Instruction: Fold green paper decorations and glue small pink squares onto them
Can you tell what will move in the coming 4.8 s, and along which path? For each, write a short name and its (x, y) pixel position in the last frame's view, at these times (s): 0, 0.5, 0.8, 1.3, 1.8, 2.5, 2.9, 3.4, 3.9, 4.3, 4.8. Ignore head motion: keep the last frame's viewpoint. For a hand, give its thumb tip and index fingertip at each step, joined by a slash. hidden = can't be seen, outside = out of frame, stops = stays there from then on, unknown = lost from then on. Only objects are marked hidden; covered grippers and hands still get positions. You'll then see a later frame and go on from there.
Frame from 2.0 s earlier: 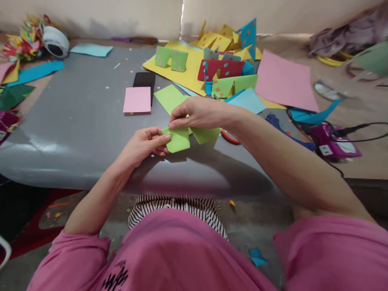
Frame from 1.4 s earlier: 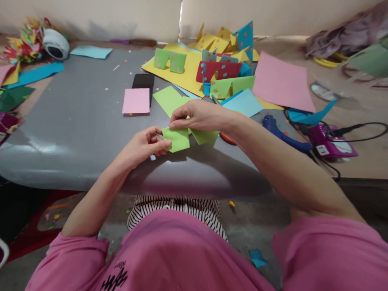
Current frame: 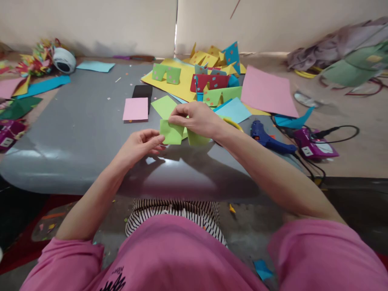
plain green folded paper glasses: (182, 132) (174, 133) (176, 118) (179, 146) (174, 150) (170, 153) (169, 149) (171, 150) (167, 153) (170, 144) (172, 144)
left hand: (167, 134)/(164, 138) (157, 123)/(153, 131) (152, 117)/(154, 116) (179, 157)/(182, 154) (165, 153)/(170, 153) (163, 175)/(169, 170) (164, 167)/(164, 170) (165, 163)/(165, 155) (165, 175)/(170, 164) (174, 153)/(166, 155) (168, 164)/(172, 160)
right hand: (169, 120)/(173, 126) (175, 128)/(181, 132) (201, 121)/(199, 126) (191, 157)/(187, 159) (185, 164)/(179, 153) (176, 178)/(176, 170) (179, 169)/(182, 168) (180, 165)/(184, 168) (178, 168)/(177, 164) (178, 161)/(178, 156) (178, 160)/(178, 157)

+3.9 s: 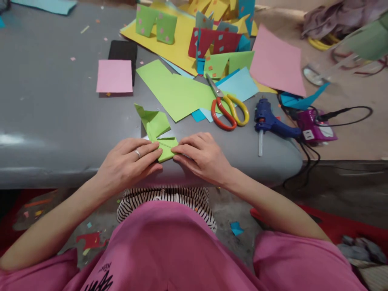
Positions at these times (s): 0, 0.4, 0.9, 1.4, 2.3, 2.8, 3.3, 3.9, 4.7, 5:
plain green folded paper glasses: (160, 137) (163, 126) (166, 126) (166, 125) (169, 124) (169, 122) (176, 113) (162, 104) (167, 99) (167, 99)
left hand: (159, 164)/(164, 152) (169, 138)/(159, 140) (162, 151)/(166, 147) (161, 156)/(168, 146) (162, 149)/(161, 148) (164, 147)/(159, 145) (169, 119)/(176, 106) (188, 87)/(186, 88) (195, 89)/(190, 89) (195, 90)/(188, 88)
right hand: (174, 157)/(172, 150) (174, 148)/(174, 141) (174, 147)/(174, 143) (174, 146)/(171, 146) (172, 150)/(172, 150) (171, 144)/(172, 147) (179, 107)/(180, 114) (188, 101)/(189, 107) (190, 102)/(185, 107) (191, 104)/(187, 109)

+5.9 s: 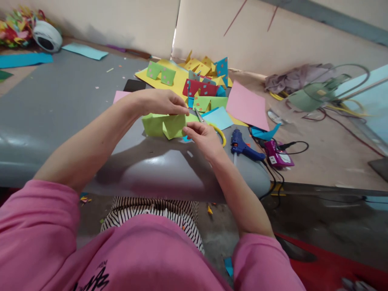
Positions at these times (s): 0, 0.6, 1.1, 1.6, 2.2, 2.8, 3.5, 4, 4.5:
plain green folded paper glasses: (164, 124) (162, 139) (157, 139) (165, 150) (167, 141) (164, 136) (171, 122) (166, 123) (166, 142)
left hand: (184, 115)/(183, 118) (180, 119)/(184, 122) (179, 121)/(181, 124) (174, 125)/(178, 129) (185, 124)/(184, 130) (179, 111)/(181, 116) (162, 106)/(165, 111) (166, 115)/(165, 113) (150, 157)/(161, 154)
right hand: (182, 128)/(180, 128) (185, 127)/(182, 130) (182, 131)/(179, 135) (181, 131)/(179, 127) (182, 128)/(186, 121) (184, 131)/(184, 140) (184, 127)/(186, 124) (184, 127)/(181, 120) (172, 163)/(164, 160)

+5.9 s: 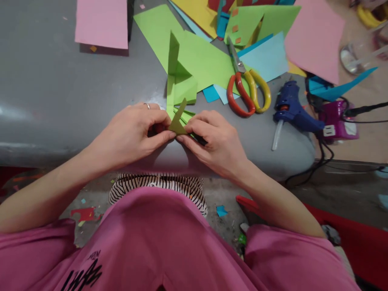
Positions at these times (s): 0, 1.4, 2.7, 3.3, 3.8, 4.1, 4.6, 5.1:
plain green folded paper glasses: (179, 105) (182, 101) (185, 98) (184, 98) (185, 101) (182, 102) (172, 128) (175, 99)
left hand: (176, 131)/(166, 137) (172, 124)/(172, 113) (166, 128)/(171, 114) (169, 129)/(172, 116) (170, 126)/(170, 119) (159, 120)/(168, 120) (164, 160)/(168, 149) (205, 72)/(192, 85)
right hand: (181, 134)/(181, 136) (185, 129)/(184, 122) (189, 144)/(183, 129) (189, 144)/(183, 130) (186, 145)/(183, 131) (176, 134)/(179, 129) (175, 160)/(178, 157) (222, 71)/(216, 90)

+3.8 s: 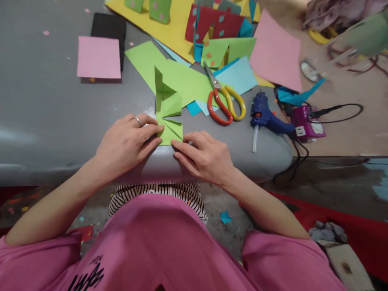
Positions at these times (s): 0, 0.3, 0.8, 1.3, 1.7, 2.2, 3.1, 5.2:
plain green folded paper glasses: (169, 118) (167, 117) (160, 138) (159, 118) (161, 111) (167, 82) (167, 56) (163, 49)
left hand: (159, 138)/(160, 131) (150, 133)/(158, 133) (156, 168)/(159, 158) (181, 96)/(175, 104) (184, 88)/(177, 95) (149, 73)/(147, 75) (151, 33)/(145, 45) unknown
right hand: (175, 153)/(172, 142) (165, 144)/(168, 139) (165, 167)/(169, 165) (190, 97)/(192, 107) (190, 92)/(193, 102) (195, 84)/(193, 69) (182, 52)/(187, 56) (140, 171)/(147, 131)

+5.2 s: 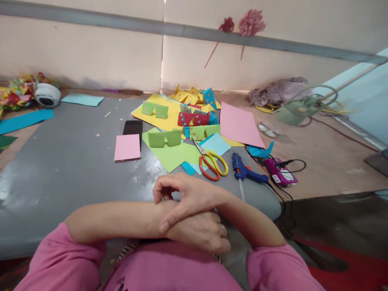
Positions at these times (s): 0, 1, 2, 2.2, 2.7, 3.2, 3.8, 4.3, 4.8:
small pink square paper: (127, 147) (167, 182) (166, 181) (166, 182) (165, 182) (168, 197) (171, 183) (165, 182) (165, 183)
right hand: (161, 239)/(160, 207) (180, 195)/(176, 195) (175, 193)/(178, 196) (175, 194)/(178, 196) (175, 195)/(177, 196) (176, 199)/(173, 192) (170, 200)/(165, 199) (176, 200)/(175, 198) (175, 198)/(176, 198)

